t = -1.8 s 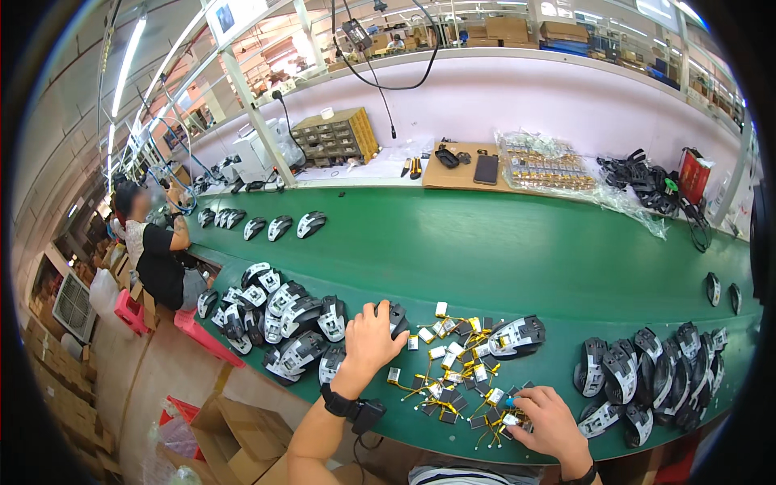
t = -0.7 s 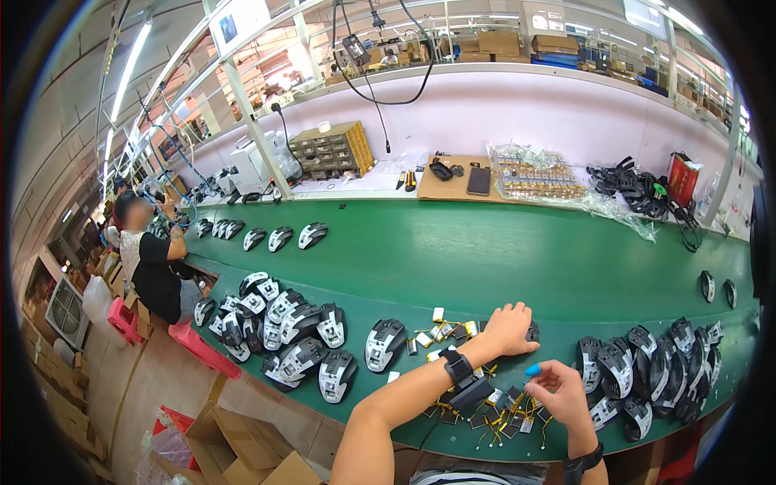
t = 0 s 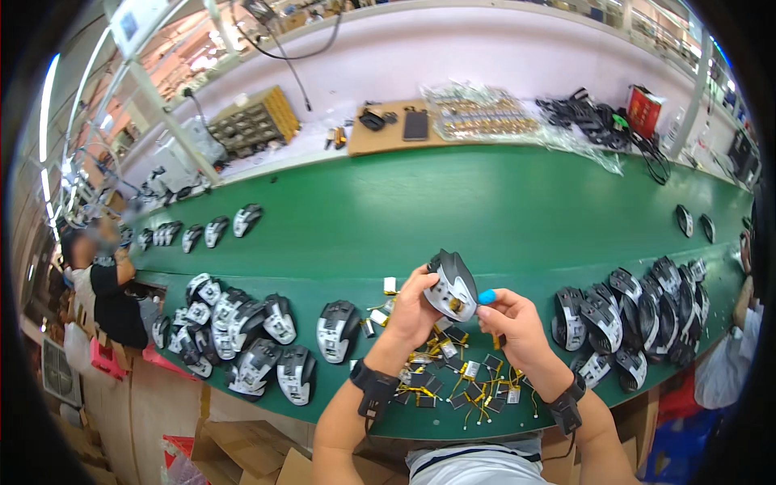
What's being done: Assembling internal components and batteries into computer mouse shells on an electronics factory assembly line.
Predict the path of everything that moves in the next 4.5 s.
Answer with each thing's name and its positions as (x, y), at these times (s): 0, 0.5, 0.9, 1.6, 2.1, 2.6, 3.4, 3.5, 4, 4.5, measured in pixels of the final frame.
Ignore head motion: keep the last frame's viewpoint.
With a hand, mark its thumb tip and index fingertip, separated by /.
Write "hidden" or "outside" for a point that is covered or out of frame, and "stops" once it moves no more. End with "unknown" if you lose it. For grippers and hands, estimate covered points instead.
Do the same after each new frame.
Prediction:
black and white mouse shell: (451, 286) (443, 289) (457, 235) stops
black and white mouse shell: (247, 219) (247, 219) (247, 219) (247, 219) (264, 215) (312, 220) (343, 218) (390, 269) (430, 291) (452, 304)
small battery with yellow wires: (492, 319) (496, 329) (489, 332) (480, 343) hidden hidden (496, 327) (498, 326) stops
left hand: (430, 268)/(445, 263) (445, 283)/(446, 275) (451, 234)/(441, 223) (263, 245)/(248, 230) (269, 239)/(249, 210) (321, 226)/(298, 210) (350, 184)/(365, 181) (392, 234)/(408, 223) (410, 283)/(425, 273) (452, 327)/(452, 283)
right hand: (486, 310)/(485, 302) (486, 323)/(488, 314) (476, 331)/(477, 323) (468, 347)/(470, 339) (478, 353)/(480, 346) (480, 341)/(479, 334) (480, 327)/(482, 321) (481, 327)/(483, 319) (485, 322)/(492, 306) (484, 322)/(494, 311)

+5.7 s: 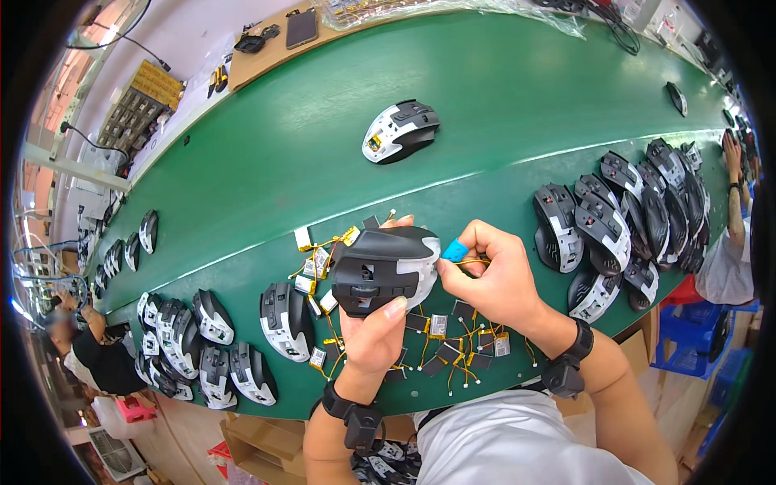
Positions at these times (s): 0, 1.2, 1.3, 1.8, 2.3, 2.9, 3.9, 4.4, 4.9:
black and white mouse shell: (386, 269) (365, 286) (356, 280) (366, 283) (369, 286) (360, 282) (362, 281) (360, 287) (398, 265)
small battery with yellow wires: (473, 263) (439, 314) (435, 323) hidden hidden hidden (436, 271) (419, 299) (437, 286)
left hand: (400, 305)/(384, 222) (337, 305)/(358, 212) (307, 282)/(363, 219) (321, 258)/(378, 229) (349, 264)/(388, 241) (333, 258)/(381, 233) (323, 270)/(368, 222) (318, 270)/(369, 229) (359, 242)/(395, 216)
right hand: (441, 264)/(459, 261) (424, 292)/(420, 291) (414, 308)/(417, 295) (420, 317)/(424, 301) (420, 329)/(434, 317) (414, 323)/(423, 310) (443, 284)/(428, 249) (430, 308)/(430, 274) (455, 285)/(446, 283)

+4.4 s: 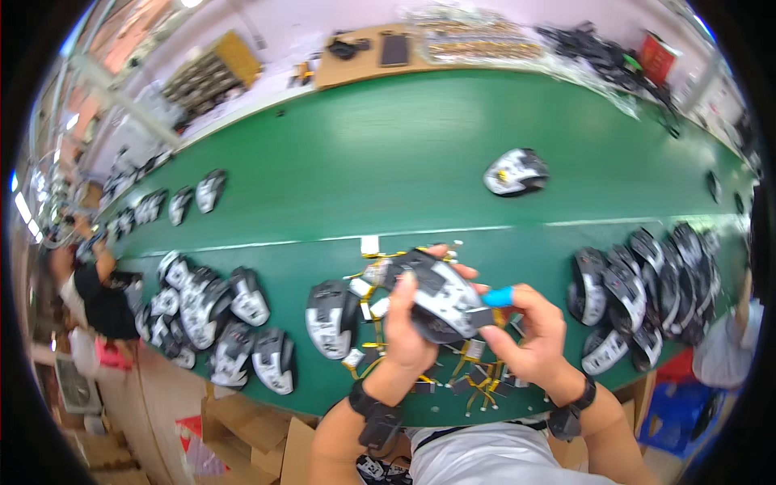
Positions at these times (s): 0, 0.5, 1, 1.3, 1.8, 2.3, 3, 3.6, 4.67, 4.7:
black and white mouse shell: (434, 297) (452, 297) (446, 291) (446, 295) (444, 292) (456, 299) (450, 301) (452, 300) (444, 296) (444, 300)
left hand: (406, 273)/(450, 250) (438, 259)/(468, 246) (428, 253)/(464, 244) (426, 253)/(466, 248) (434, 251)/(469, 252) (440, 254)/(477, 255) (435, 257)/(478, 253) (445, 260)/(479, 253) (439, 272)/(457, 244) (440, 278)/(452, 243)
right hand: (486, 328)/(496, 298) (507, 315)/(504, 310) (500, 329)/(494, 310) (505, 323)/(494, 309) (499, 320)/(495, 305) (505, 322)/(500, 305) (496, 330)/(501, 324) (499, 330)/(504, 322) (502, 317)/(507, 311) (500, 317)/(507, 311)

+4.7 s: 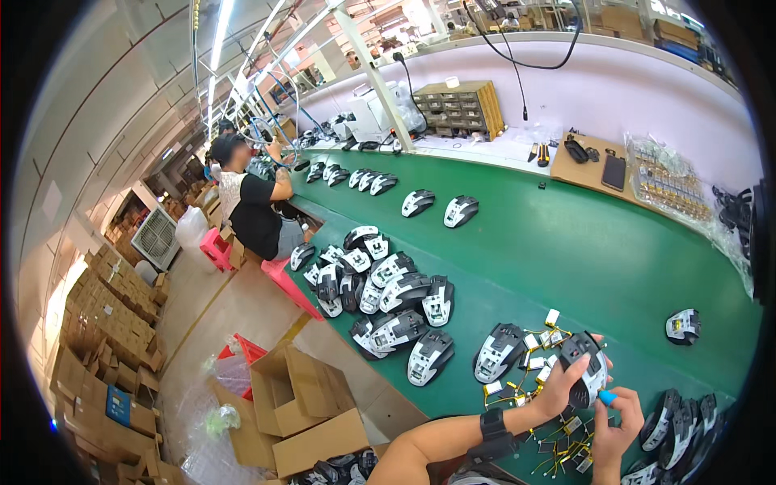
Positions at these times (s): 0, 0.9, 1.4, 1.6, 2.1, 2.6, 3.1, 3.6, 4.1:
black and white mouse shell: (584, 369) (576, 362) (581, 369) (586, 366) (594, 369) (598, 348) (616, 293) (626, 300) (626, 300)
small battery with yellow wires: (600, 393) (589, 380) (593, 387) (597, 386) (602, 389) (598, 365) (612, 337) (622, 311) (622, 311)
left hand: (584, 356)/(599, 337) (569, 333)/(592, 334) (580, 342)/(602, 342) (585, 337)/(607, 341) (602, 356)/(613, 355) (597, 343)/(602, 346) (614, 280)/(605, 270) (632, 365)/(638, 348) (629, 371)/(634, 359)
right hand: (599, 405)/(608, 401) (585, 419)/(595, 396) (590, 419)/(601, 392) (592, 415)/(604, 392) (585, 411)/(602, 399) (589, 409)/(608, 395) (606, 395)/(619, 374) (603, 397)/(645, 358) (602, 399)/(647, 357)

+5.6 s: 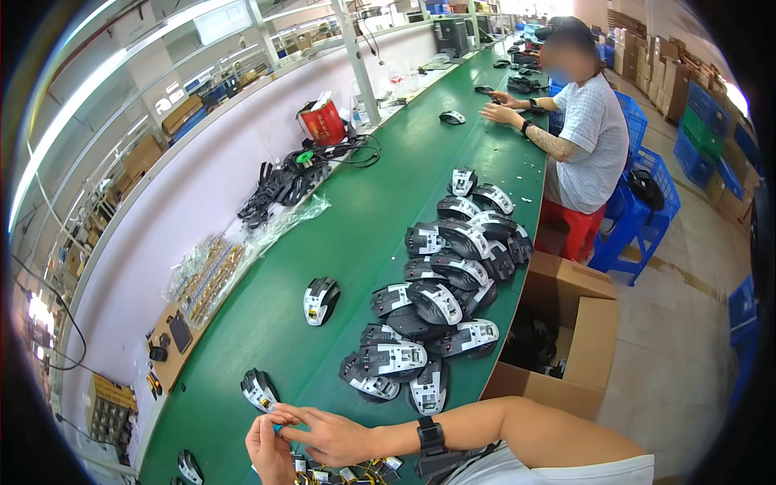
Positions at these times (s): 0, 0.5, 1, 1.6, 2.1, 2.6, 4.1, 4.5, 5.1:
black and white mouse shell: (189, 467) (189, 467) (194, 455) (202, 452) (147, 416) (230, 469) (314, 447) (315, 445) (282, 457)
small battery with yellow wires: hidden hidden hidden hidden hidden hidden (340, 423) (338, 424) (356, 432)
left hand: (259, 419)/(280, 419) (279, 416)/(300, 423) (198, 455)/(183, 452) (210, 452)/(187, 458) (145, 417)/(134, 417) outside/(208, 448) (299, 457)/(308, 434) (294, 458)/(310, 432) (266, 473)/(270, 430)
right hand: (311, 445)/(279, 429) (320, 439)/(284, 420) (342, 469)/(322, 458) (344, 463)/(326, 456) (341, 460)/(319, 456) (339, 457)/(327, 453) (325, 431)/(321, 418) (323, 433)/(322, 423) (364, 438)/(338, 429)

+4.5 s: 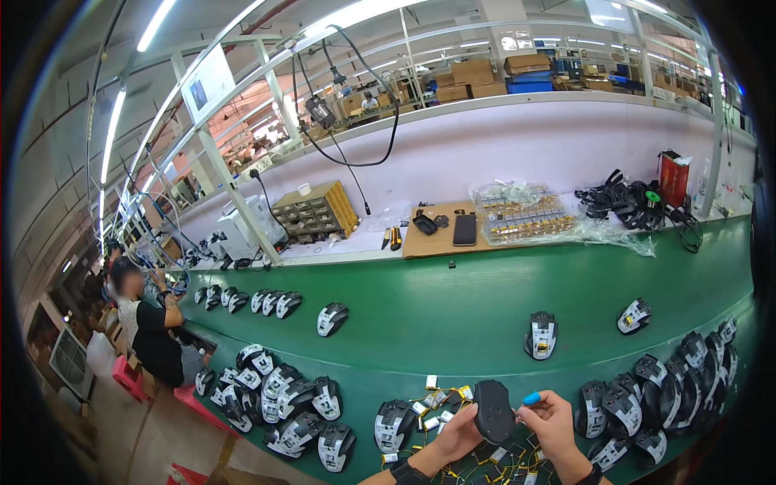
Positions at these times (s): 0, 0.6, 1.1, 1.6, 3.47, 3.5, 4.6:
black and white mouse shell: (493, 411) (457, 405) (458, 416) (459, 422) (461, 428) (460, 427) (489, 398)
small battery with yellow wires: (536, 416) (529, 432) (527, 420) (521, 411) (556, 407) (556, 406) (534, 421)
left hand: (473, 405)/(499, 399) (459, 400)/(490, 372) (478, 401)/(498, 378) (478, 406)/(503, 384) (493, 422)/(506, 385) (494, 422)/(507, 385) (476, 398)/(482, 386)
right hand: (520, 412)/(526, 404) (526, 441)/(523, 418) (519, 433)/(520, 404) (519, 421)/(532, 382) (537, 406)/(543, 401) (538, 406)/(544, 400) (517, 426)/(527, 414)

